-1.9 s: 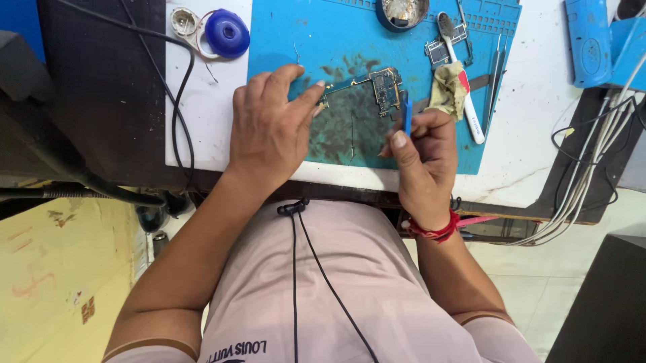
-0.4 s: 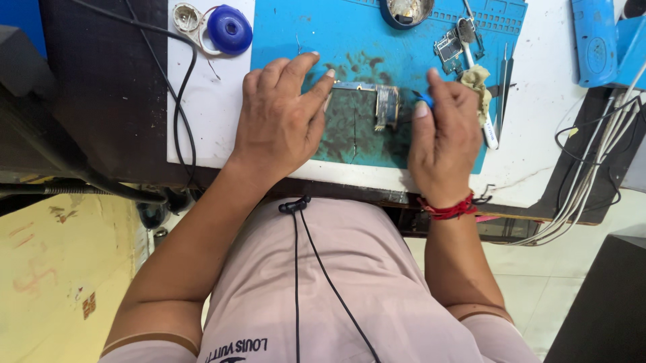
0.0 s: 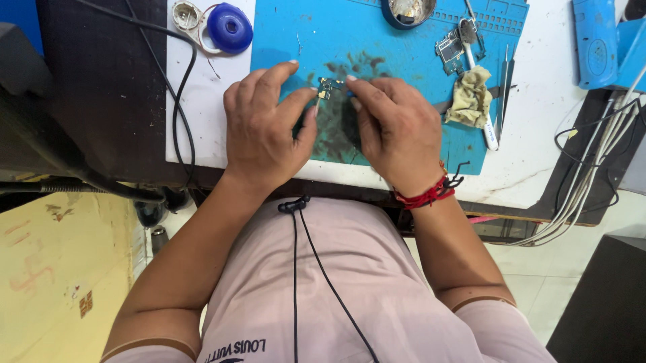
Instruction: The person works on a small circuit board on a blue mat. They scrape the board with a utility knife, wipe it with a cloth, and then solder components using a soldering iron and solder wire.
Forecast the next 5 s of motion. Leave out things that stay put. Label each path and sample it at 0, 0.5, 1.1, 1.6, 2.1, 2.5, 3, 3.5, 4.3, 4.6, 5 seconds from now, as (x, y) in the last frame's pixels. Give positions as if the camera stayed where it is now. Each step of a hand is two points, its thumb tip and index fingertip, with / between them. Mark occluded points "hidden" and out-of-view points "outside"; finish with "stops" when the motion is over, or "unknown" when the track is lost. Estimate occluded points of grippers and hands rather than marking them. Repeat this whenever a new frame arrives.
right hand: (357, 103)/(349, 81) (338, 99)/(338, 90) (340, 101)/(339, 90) stops

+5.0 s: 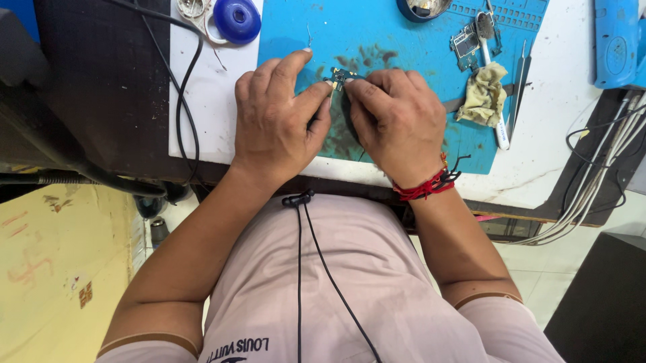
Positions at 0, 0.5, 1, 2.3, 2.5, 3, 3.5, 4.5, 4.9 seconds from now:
small L-shaped circuit board: (346, 76) (346, 75) (346, 76) (357, 80) (383, 94) (386, 99) (386, 99) (364, 92) (366, 90)
blue utility knife: hidden hidden hidden hidden (438, 113) (410, 153) (391, 176) (419, 154) (412, 134)
left hand: (327, 104)/(326, 88) (325, 104)/(326, 87) (326, 104)/(327, 87) (326, 103)/(325, 88) (330, 105)/(327, 84) (371, 158)/(368, 128) (376, 160)/(349, 157) (347, 127)/(346, 80) (347, 132)/(352, 87)
right hand: (355, 98)/(350, 84) (354, 100)/(350, 85) (353, 100)/(348, 85) (383, 89)/(382, 77) (426, 101)/(433, 96) (400, 151)/(412, 143) (381, 180)/(384, 163) (398, 131)/(407, 119) (387, 112)/(394, 108)

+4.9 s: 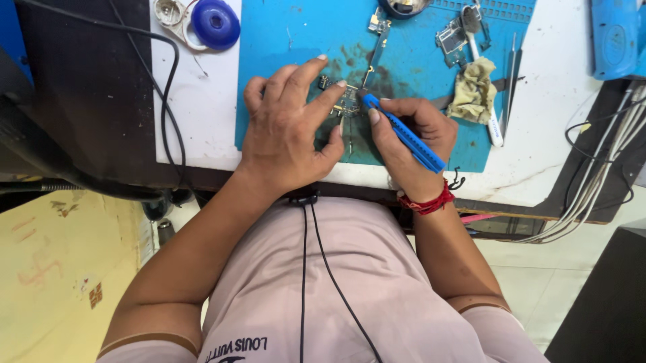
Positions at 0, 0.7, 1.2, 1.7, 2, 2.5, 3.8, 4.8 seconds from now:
blue utility knife: (403, 132) (399, 135) (410, 134) (377, 146) (373, 150) (372, 150) (373, 150) (373, 144)
right hand: (376, 111)/(384, 106) (372, 114)/(378, 111) (384, 111)/(390, 103) (357, 131)/(364, 118) (355, 132)/(359, 117) (355, 132)/(360, 119) (356, 130)/(360, 118) (358, 130)/(363, 114)

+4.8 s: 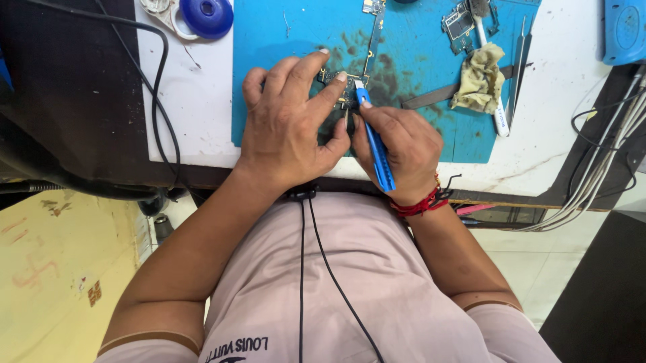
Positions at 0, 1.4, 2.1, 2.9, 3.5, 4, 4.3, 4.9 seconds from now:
small L-shaped circuit board: (353, 79) (349, 84) (334, 86) (318, 86) stops
blue utility knife: (374, 139) (403, 179) (411, 146) (362, 140) (361, 136) (364, 137) (363, 136) (382, 135)
left hand: (344, 125)/(341, 80) (359, 139)/(366, 125) (337, 110)/(314, 46) (314, 115)/(303, 48) (313, 113)/(305, 53) (314, 113)/(306, 56) (315, 112)/(310, 52) (314, 119)/(311, 55)
right hand: (359, 125)/(365, 108) (372, 168)/(388, 161) (386, 131)/(400, 119) (341, 133)/(344, 119) (340, 129)/(343, 112) (342, 127)/(345, 113) (340, 128)/(343, 113) (359, 122)/(371, 109)

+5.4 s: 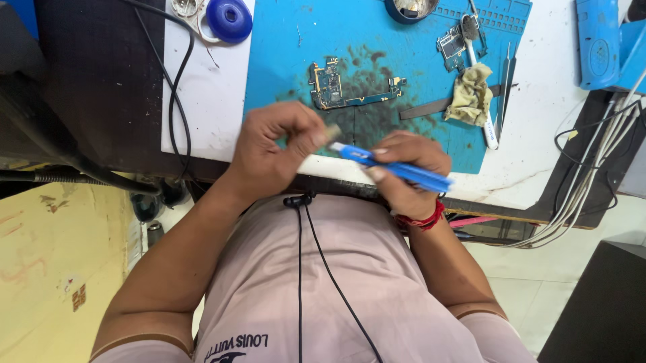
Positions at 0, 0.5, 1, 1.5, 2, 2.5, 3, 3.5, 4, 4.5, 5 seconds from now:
small L-shaped circuit board: (335, 89) (335, 86) (324, 99) (332, 91) (333, 91) (333, 92) (335, 90) (334, 92) (329, 94) (339, 95) (348, 93)
blue utility knife: (393, 167) (378, 130) (373, 147) (360, 144) (353, 142) (353, 142) (353, 136) (355, 140) (370, 131) (438, 106) (414, 92)
left hand: (326, 135)/(313, 146) (317, 110)/(314, 86) (313, 127)/(321, 70) (320, 125)/(325, 63) (320, 122)/(326, 63) (321, 121)/(326, 62) (321, 121)/(327, 64) (320, 121)/(325, 64) (321, 119)/(325, 60) (320, 116)/(324, 66) (343, 161)/(342, 126)
right hand: (373, 166)/(378, 155) (364, 124)/(363, 108) (354, 138)/(365, 125) (343, 134)/(351, 123) (338, 135)/(343, 125) (338, 136)/(342, 124) (339, 133)/(342, 118) (338, 132)/(342, 120) (355, 124)/(365, 112) (422, 92)/(422, 83) (457, 102)/(481, 68)

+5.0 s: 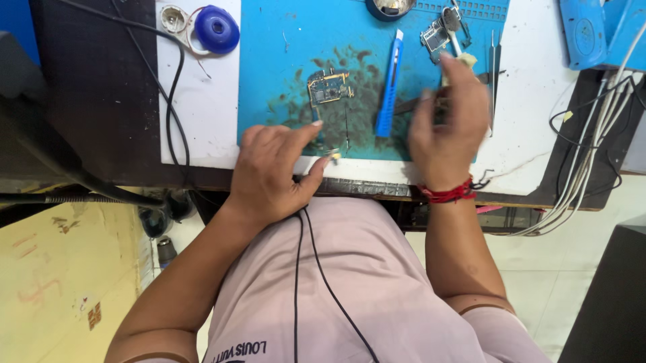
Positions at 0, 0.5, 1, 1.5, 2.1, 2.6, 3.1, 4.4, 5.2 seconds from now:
crumpled yellowish cloth: (462, 67) (462, 67) (434, 73) (318, 140) (301, 153) (304, 158) (335, 131) (330, 168) (313, 183)
metal tweezers: (495, 79) (536, 64) (472, 95) (376, 154) (361, 143) (359, 149) (362, 162) (369, 170) (335, 198)
left hand: (325, 161)/(318, 126) (323, 154)/(322, 130) (315, 143)/(308, 119) (313, 137)/(315, 136) (307, 133)/(319, 122) (313, 141)/(327, 129) (329, 165)/(327, 155) (328, 158)/(323, 158) (319, 135)/(317, 148)
right hand: (430, 92)/(446, 56) (531, 76)/(533, 71) (438, 88)/(443, 92) (356, 150)/(350, 142) (363, 150)/(362, 131) (366, 155)/(363, 139) (364, 164)/(364, 155) (342, 173)/(351, 160) (339, 167)/(333, 153)

